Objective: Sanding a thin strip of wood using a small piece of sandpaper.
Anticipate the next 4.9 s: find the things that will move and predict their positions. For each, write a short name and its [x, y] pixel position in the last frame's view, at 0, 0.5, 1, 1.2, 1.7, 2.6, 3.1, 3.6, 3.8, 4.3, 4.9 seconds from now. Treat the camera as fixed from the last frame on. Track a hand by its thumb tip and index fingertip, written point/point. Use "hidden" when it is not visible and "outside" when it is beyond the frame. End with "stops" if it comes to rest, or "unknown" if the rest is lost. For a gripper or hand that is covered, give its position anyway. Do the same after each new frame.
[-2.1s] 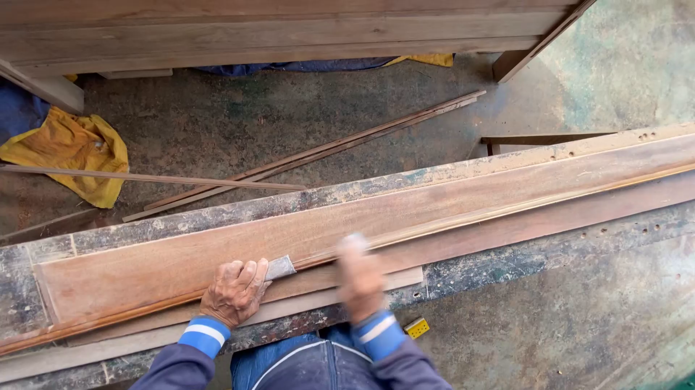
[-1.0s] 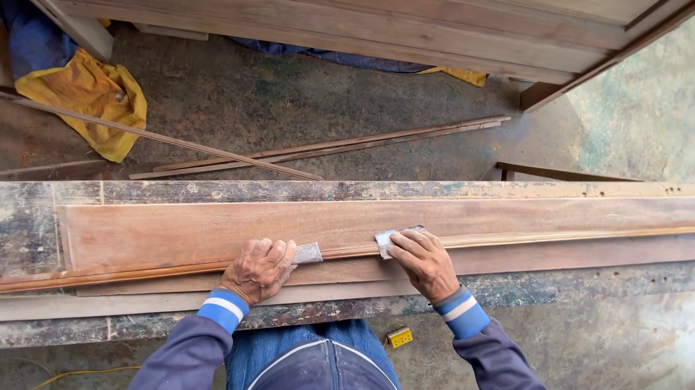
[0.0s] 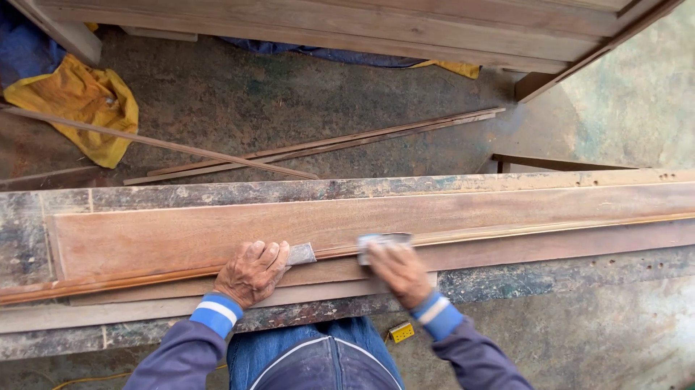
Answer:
long thin wooden molding strip: [339, 251] [345, 249] [346, 249] [340, 251] [339, 252] [363, 243] [361, 243] [350, 248] [330, 249] [356, 244] [360, 248]
folded worn sandpaper piece: [380, 245] [405, 241] [437, 238] [376, 245] [369, 242] [443, 232] [438, 232] [430, 232] [355, 238] [408, 231] [405, 240]
left hand: [282, 268]/[287, 245] [278, 267]/[283, 244] [282, 267]/[285, 244] [281, 267]/[285, 243] [280, 266]/[286, 244] [278, 264]/[283, 240] [280, 262]/[286, 241] [277, 267]/[284, 243] [278, 265]/[284, 241] [306, 260]/[289, 237] [309, 265]/[295, 249]
right hand: [381, 264]/[369, 251] [406, 258]/[394, 247] [437, 260]/[427, 246] [368, 262]/[363, 251] [357, 257]/[360, 245] [431, 236]/[438, 223] [427, 238]/[430, 226] [423, 235]/[421, 225] [353, 252]/[347, 235] [411, 246]/[405, 232] [410, 242]/[404, 232]

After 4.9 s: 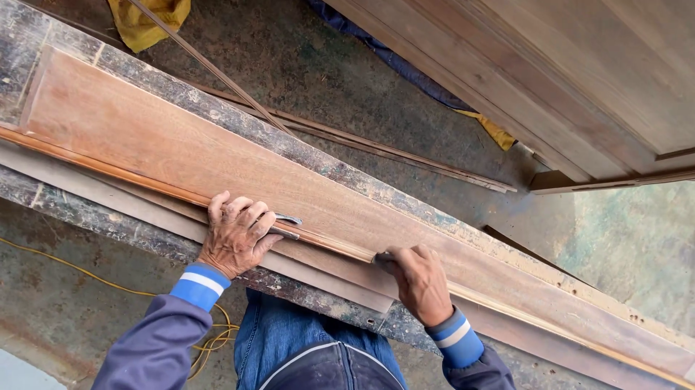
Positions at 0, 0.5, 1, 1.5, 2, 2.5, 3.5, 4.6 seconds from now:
long thin wooden molding strip: [337, 246] [335, 246] [325, 246] [331, 244] [336, 244] [343, 246] [334, 251] [366, 258]
folded worn sandpaper piece: [384, 259] [391, 253] [358, 243] [386, 247] [400, 251] [400, 241] [419, 277] [337, 243]
left hand: [279, 238]/[274, 215] [282, 239]/[276, 213] [279, 240]/[277, 215] [279, 237]/[276, 213] [279, 238]/[276, 213] [279, 235]/[274, 212] [263, 235]/[287, 222] [259, 231]/[280, 224]
right hand: [389, 264]/[387, 251] [387, 259]/[389, 252] [350, 249]/[363, 246] [376, 252]/[384, 247] [394, 257]/[400, 249] [391, 249]/[403, 226] [401, 285]/[418, 279] [340, 250]/[346, 243]

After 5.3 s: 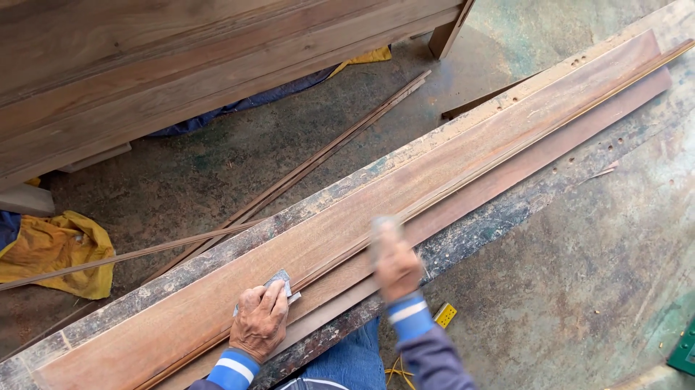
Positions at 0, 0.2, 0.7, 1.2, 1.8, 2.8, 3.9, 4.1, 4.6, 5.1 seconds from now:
long thin wooden molding strip: [353, 250] [344, 256] [348, 250] [336, 262] [331, 266] [345, 254] [353, 252] [346, 255] [360, 244] [347, 256]
folded worn sandpaper piece: [383, 233] [363, 245] [384, 231] [353, 257] [351, 261] [378, 230] [408, 218] [372, 239] [342, 267] [370, 246]
right hand: [381, 242]/[383, 241] [367, 246]/[370, 236] [381, 238]/[385, 232] [356, 260]/[357, 247] [354, 262]/[357, 254] [379, 235]/[378, 243] [402, 220]/[406, 204] [368, 243]/[377, 224] [360, 265]/[357, 244] [371, 248]/[377, 225]

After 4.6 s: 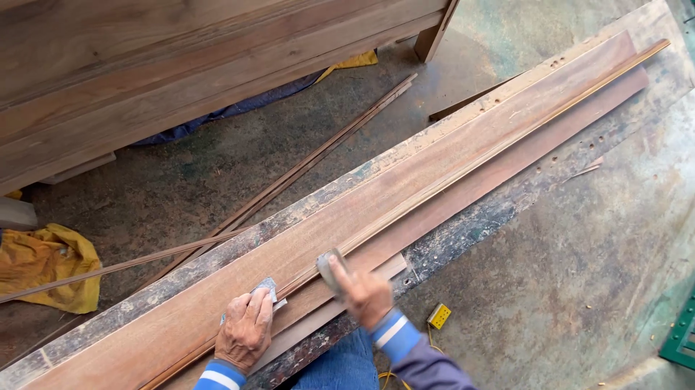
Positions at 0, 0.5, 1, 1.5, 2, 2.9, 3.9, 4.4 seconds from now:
long thin wooden molding strip: [350, 245] [337, 257] [343, 248] [341, 250] [337, 252] [329, 260] [321, 265] [341, 247]
folded worn sandpaper piece: [331, 269] [359, 246] [405, 208] [417, 202] [395, 209] [351, 250] [342, 262] [374, 234]
right hand: [350, 265]/[346, 244] [360, 248]/[365, 224] [408, 209]/[408, 197] [408, 210]/[416, 193] [391, 215]/[392, 209] [354, 258]/[363, 236] [348, 263]/[354, 243] [372, 239]/[377, 222]

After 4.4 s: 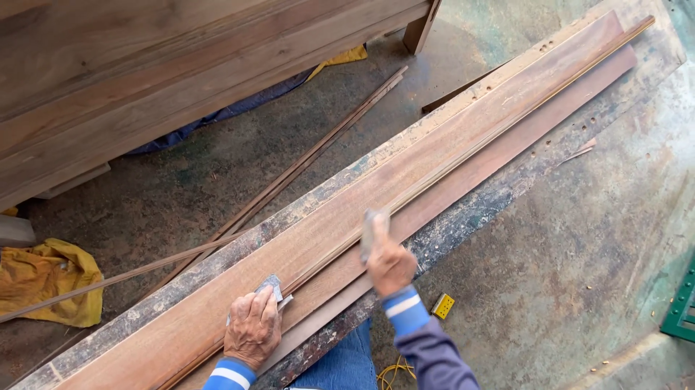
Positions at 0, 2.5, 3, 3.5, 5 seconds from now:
long thin wooden molding strip: [342, 246] hidden hidden [356, 237] [357, 237]
folded worn sandpaper piece: [374, 232] [490, 136] [462, 156] [427, 186] [461, 171]
blue-gray sandpaper piece: [270, 288] hidden hidden [246, 303] [248, 304]
right hand: [372, 237]/[376, 219] [479, 145]/[485, 135] [454, 167]/[460, 150] [426, 194]/[428, 172] [453, 181]/[452, 165]

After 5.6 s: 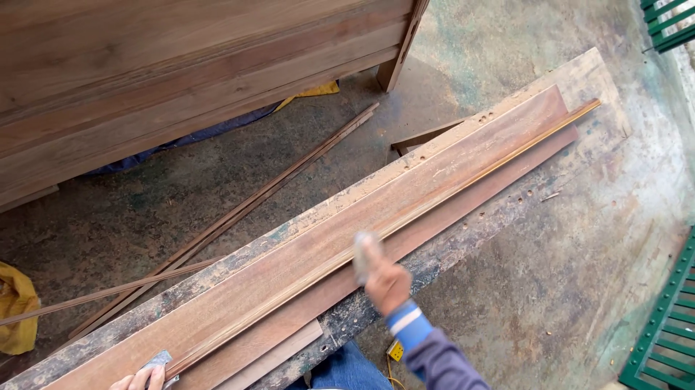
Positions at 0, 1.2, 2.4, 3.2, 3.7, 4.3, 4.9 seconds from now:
long thin wooden molding strip: [295, 288] [257, 317] [213, 335] [205, 342] [229, 332] [256, 320] [256, 322]
folded worn sandpaper piece: [365, 253] [389, 241] [192, 360] [225, 333] [247, 328] [311, 312] [328, 273]
blue-gray sandpaper piece: [161, 362] [161, 367] [147, 364] [146, 364] [154, 363] [156, 369] [153, 373]
left hand: [167, 370]/[165, 359] [170, 389]/[164, 370] outside/[147, 367] [154, 389]/[149, 365] outside/[158, 368] outside/[157, 374] outside/[156, 377]
right hand: [384, 243]/[383, 230] [390, 248]/[386, 228] [213, 358]/[206, 335] [243, 325]/[247, 304] [276, 315]/[269, 295] [323, 317]/[324, 287] [335, 280]/[337, 260]

